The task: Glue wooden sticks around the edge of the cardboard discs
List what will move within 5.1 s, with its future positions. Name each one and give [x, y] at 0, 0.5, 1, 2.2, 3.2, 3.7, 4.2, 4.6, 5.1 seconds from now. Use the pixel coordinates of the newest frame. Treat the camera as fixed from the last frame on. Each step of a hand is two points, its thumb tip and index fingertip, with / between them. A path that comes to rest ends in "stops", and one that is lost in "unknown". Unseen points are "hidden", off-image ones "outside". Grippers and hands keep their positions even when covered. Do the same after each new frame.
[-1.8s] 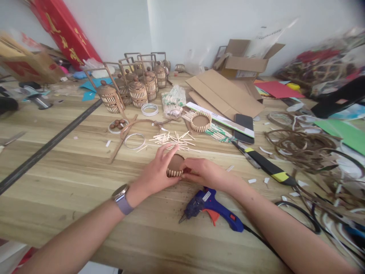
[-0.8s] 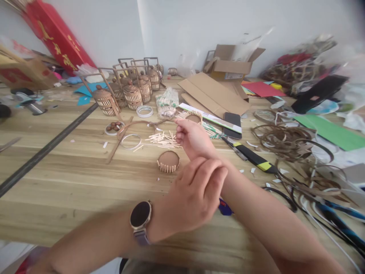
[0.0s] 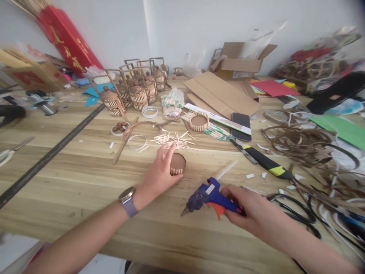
blue hot glue gun: [212, 195] [215, 168] [218, 175] [209, 182] [209, 182] [209, 182] [212, 177] [209, 193] [208, 191]
right hand: [226, 207]/[221, 204] [206, 177]/[208, 178] [207, 182]/[205, 180] [201, 186]/[207, 191] [201, 187]/[208, 193] [200, 186]/[206, 193] [202, 182]/[204, 185] [204, 192]/[210, 206] [201, 154]/[203, 156]

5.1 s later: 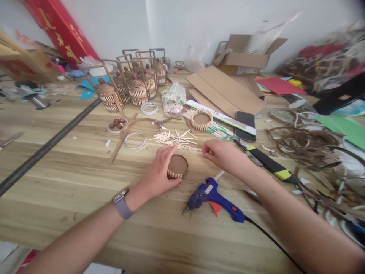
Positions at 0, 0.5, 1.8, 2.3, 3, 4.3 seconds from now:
blue hot glue gun: [212, 196] [212, 196] [212, 196] [212, 196] [211, 196] [221, 179]
right hand: [203, 155]/[205, 157] [200, 152]/[194, 151] [184, 174]/[186, 178] [184, 174]/[186, 177] [216, 201]/[219, 198] [213, 184]/[215, 194]

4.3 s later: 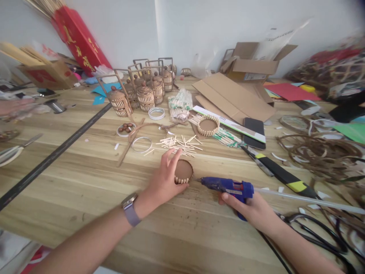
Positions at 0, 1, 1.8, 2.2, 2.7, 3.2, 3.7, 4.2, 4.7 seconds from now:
blue hot glue gun: [229, 187] [221, 190] [221, 191] [220, 190] [231, 182] [218, 213] [216, 209] stops
right hand: [220, 192]/[222, 202] [213, 194]/[212, 194] [213, 195]/[211, 192] [213, 194]/[211, 193] [220, 188]/[221, 199] [216, 211]/[225, 222] [204, 152]/[202, 152] [208, 156]/[206, 154] [207, 159]/[202, 158]

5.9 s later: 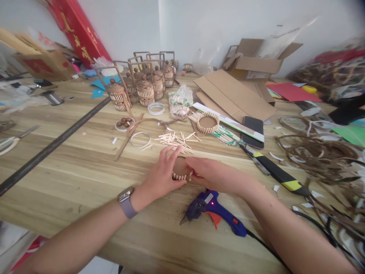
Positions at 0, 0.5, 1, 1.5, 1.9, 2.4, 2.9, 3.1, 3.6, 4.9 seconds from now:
blue hot glue gun: [212, 205] [212, 205] [212, 205] [212, 205] [212, 204] [226, 169] [219, 171] [218, 178] [214, 184] [212, 187]
left hand: [183, 180]/[182, 146] [183, 180]/[182, 145] [184, 180]/[183, 145] [179, 180]/[181, 146] [181, 183]/[181, 148] [178, 179]/[177, 144] [177, 177]/[176, 142] stops
right hand: [193, 174]/[189, 177] [189, 176]/[186, 178] [188, 177]/[185, 182] [195, 178]/[198, 179] [230, 226]/[220, 212] [225, 192]/[227, 189] [209, 183]/[209, 185] [211, 184]/[209, 195] [207, 188]/[214, 202] [205, 191]/[202, 191]

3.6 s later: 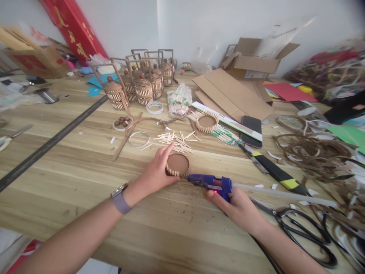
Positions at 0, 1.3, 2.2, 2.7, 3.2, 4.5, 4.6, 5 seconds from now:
blue hot glue gun: [214, 183] [212, 186] [207, 204] stops
short wooden stick: hidden hidden hidden [186, 148] [188, 156] [183, 174] [183, 174] hidden
right hand: [207, 188]/[214, 201] [205, 190]/[202, 190] [206, 195]/[222, 208] [190, 148]/[188, 151] [195, 162]/[188, 159] [185, 175]/[185, 179] [185, 175]/[185, 180] [203, 192]/[211, 194]

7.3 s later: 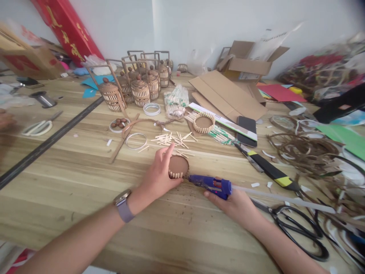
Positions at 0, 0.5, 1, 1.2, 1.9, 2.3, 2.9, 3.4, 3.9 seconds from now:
blue hot glue gun: [213, 185] [213, 185] [214, 185] [214, 185] [206, 203] stops
right hand: [205, 190]/[200, 184] [205, 190]/[202, 185] [206, 191]/[202, 186] [206, 189]/[203, 185] [206, 204]/[217, 214] [187, 142]/[183, 145] [192, 166]/[191, 167] [188, 175]/[186, 176] [186, 174]/[184, 177]

